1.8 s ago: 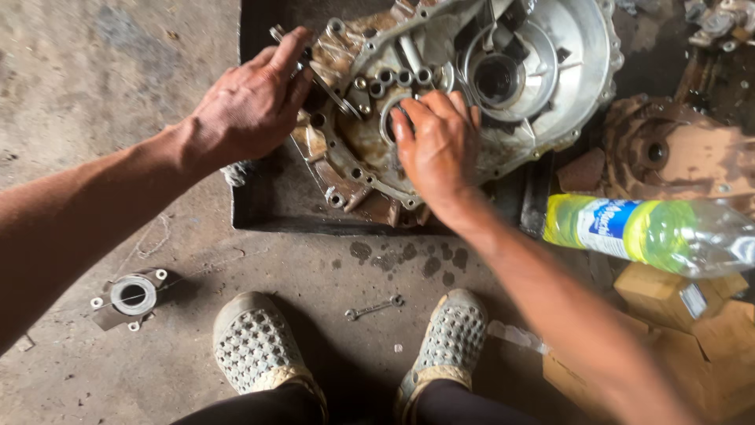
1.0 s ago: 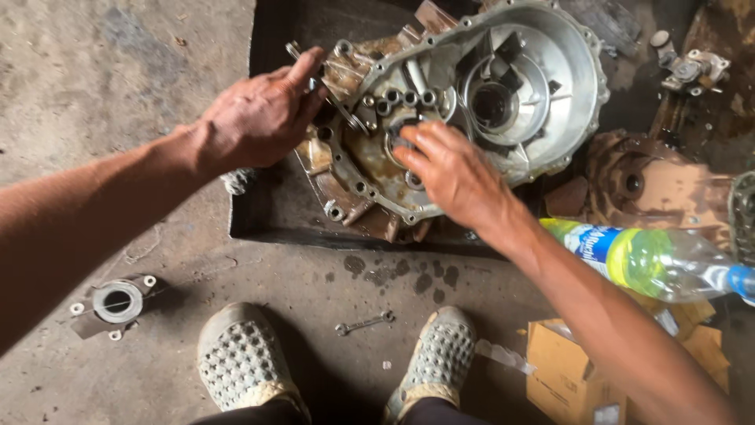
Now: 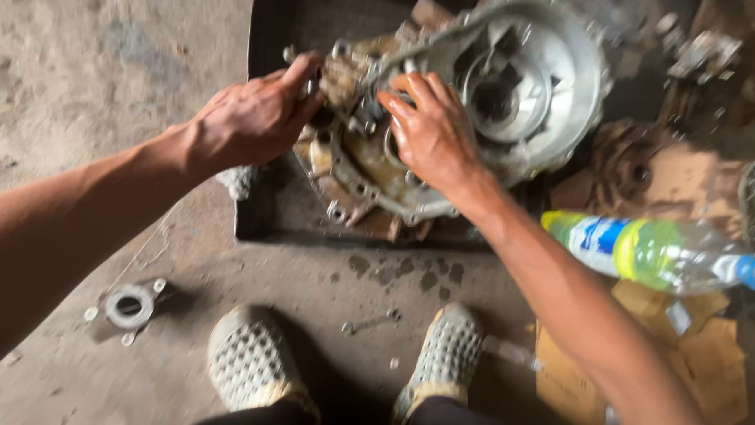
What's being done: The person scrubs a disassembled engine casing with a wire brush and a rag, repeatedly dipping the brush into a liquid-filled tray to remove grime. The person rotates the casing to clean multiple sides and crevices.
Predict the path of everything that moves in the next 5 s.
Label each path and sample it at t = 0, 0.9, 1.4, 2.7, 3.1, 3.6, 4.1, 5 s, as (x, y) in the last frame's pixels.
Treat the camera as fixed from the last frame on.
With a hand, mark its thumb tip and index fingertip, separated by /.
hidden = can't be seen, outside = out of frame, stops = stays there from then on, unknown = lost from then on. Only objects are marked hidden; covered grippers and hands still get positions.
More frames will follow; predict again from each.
dark grey scrubbing rag: (380, 106) (388, 80) (373, 82) (409, 67) (396, 99) (392, 110) (443, 90) hidden
left hand: (320, 98)/(315, 51) (325, 95)/(312, 55) (328, 97)/(317, 54) (329, 93)/(323, 63) (327, 88)/(318, 66) (327, 93)/(320, 57) (329, 90)/(321, 52) (336, 94)/(324, 61)
right hand: (388, 116)/(378, 92) (389, 92)/(382, 68) (379, 101)/(375, 87) (428, 69)/(411, 62) (410, 111)/(400, 98) (409, 127)/(393, 115) (437, 132)/(436, 103) (476, 121)/(461, 113)

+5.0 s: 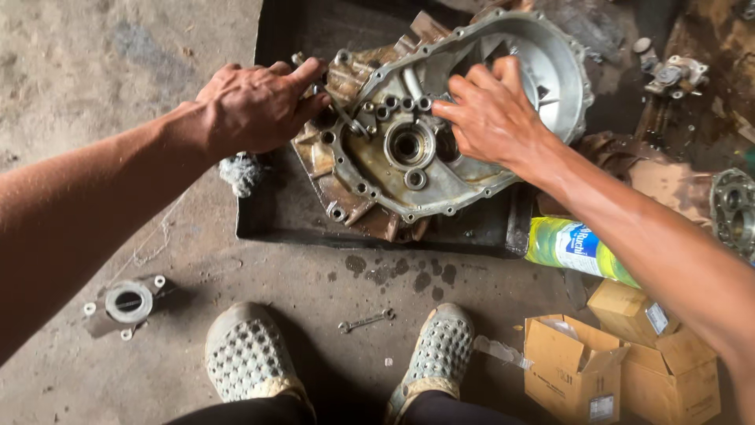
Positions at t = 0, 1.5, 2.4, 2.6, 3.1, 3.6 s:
metal engine casing: (446, 124) (433, 135) (435, 133) (439, 131) (428, 136) (428, 136)
dark grey scrubbing rag: hidden (452, 172) (441, 164) (472, 168) (583, 138) (537, 177)
left hand: (330, 98)/(318, 66) (351, 208)/(369, 157) (358, 204)/(380, 151) (354, 202)/(376, 150) (237, 52)/(215, 58) (272, 52)/(247, 62)
right hand: (464, 122)/(450, 115) (453, 179)/(453, 166) (447, 165)/(440, 155) (494, 158)/(484, 146) (597, 143)/(594, 134) (543, 171)/(549, 180)

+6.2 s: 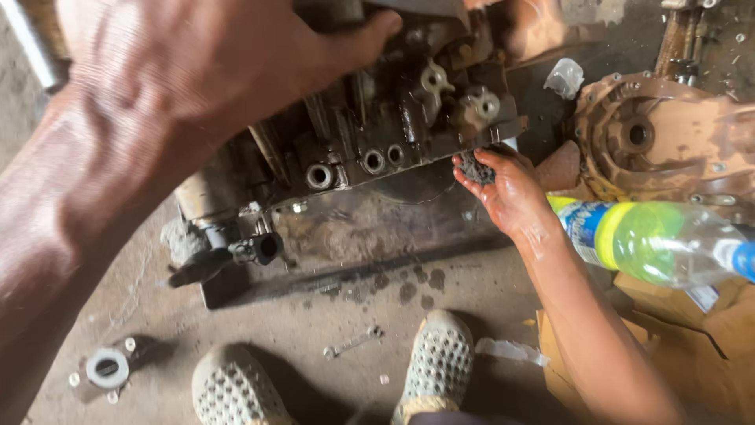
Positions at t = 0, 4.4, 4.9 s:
metal engine casing: (360, 112) hidden (393, 38)
dark grey scrubbing rag: (477, 166) (436, 73) (447, 103)
right hand: (483, 153)/(481, 148) (439, 108)/(432, 88) (445, 127)/(440, 106)

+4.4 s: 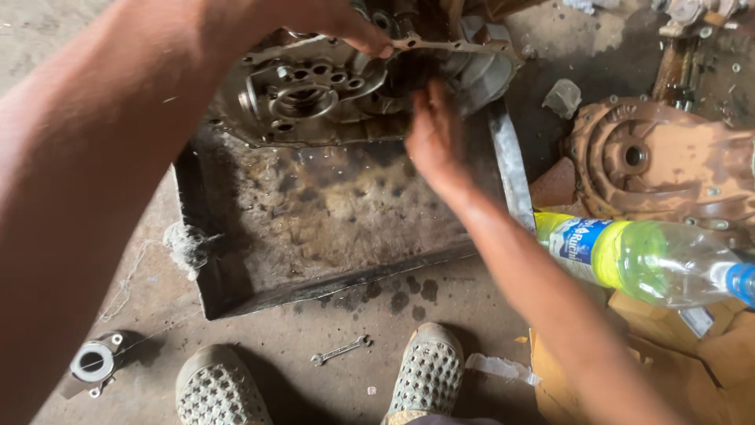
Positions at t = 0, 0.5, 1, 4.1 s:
dark grey scrubbing rag: (415, 80) (427, 108) (390, 122) (329, 138)
right hand: (419, 113)/(412, 94) (426, 132)/(420, 111) (401, 161)/(399, 139) (327, 139)/(329, 140)

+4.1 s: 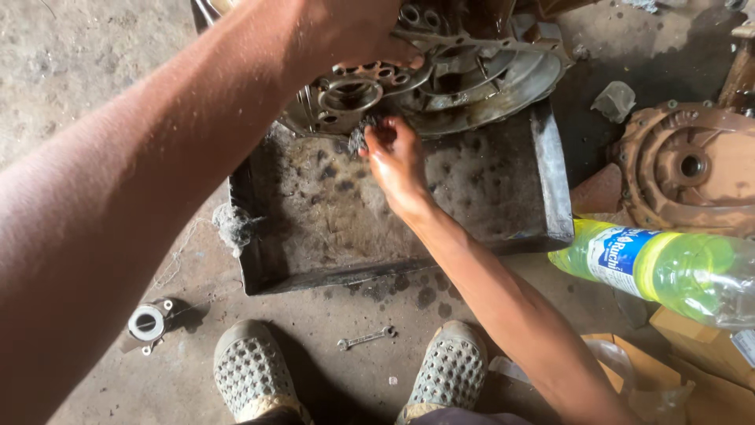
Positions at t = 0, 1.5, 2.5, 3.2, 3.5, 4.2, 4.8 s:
metal engine casing: (407, 53) (387, 22) hidden hidden hidden (344, 16) (352, 5)
dark grey scrubbing rag: (367, 133) (442, 126) (419, 110) (390, 155) (391, 170) outside outside
left hand: (395, 69)/(336, 20) outside unknown
right hand: (366, 135)/(367, 136) (438, 138)/(441, 124) (413, 129)/(421, 118) (378, 186)/(377, 155) (402, 191)/(396, 173) outside (377, 28)/outside

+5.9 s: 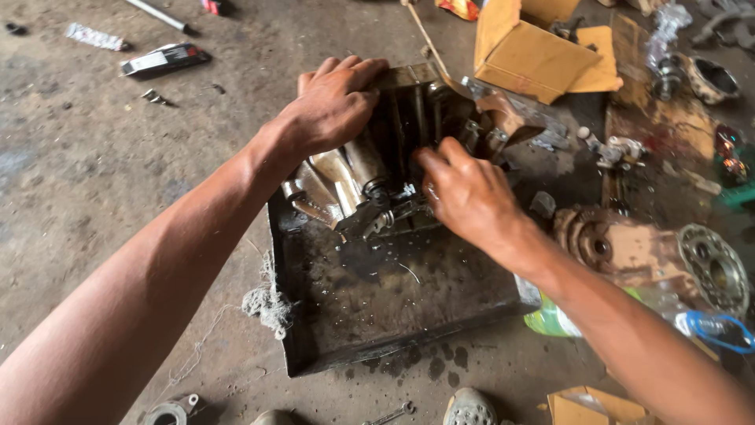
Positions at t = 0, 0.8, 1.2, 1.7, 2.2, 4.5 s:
metal engine casing: (395, 148) (404, 140) (401, 147) (410, 141) (405, 142) (408, 158)
dark grey scrubbing rag: hidden hidden (442, 135) (451, 138) (456, 137) (348, 242)
left hand: (369, 99)/(381, 60) (377, 101)/(375, 56) (407, 90)/(371, 62) (400, 81)/(373, 71) (396, 77)/(374, 71) (386, 94)/(374, 85)
right hand: (432, 180)/(425, 157) (425, 180)/(418, 142) (447, 150)/(446, 142) (453, 147)/(456, 140) (443, 129)/(440, 121) (358, 263)/(350, 244)

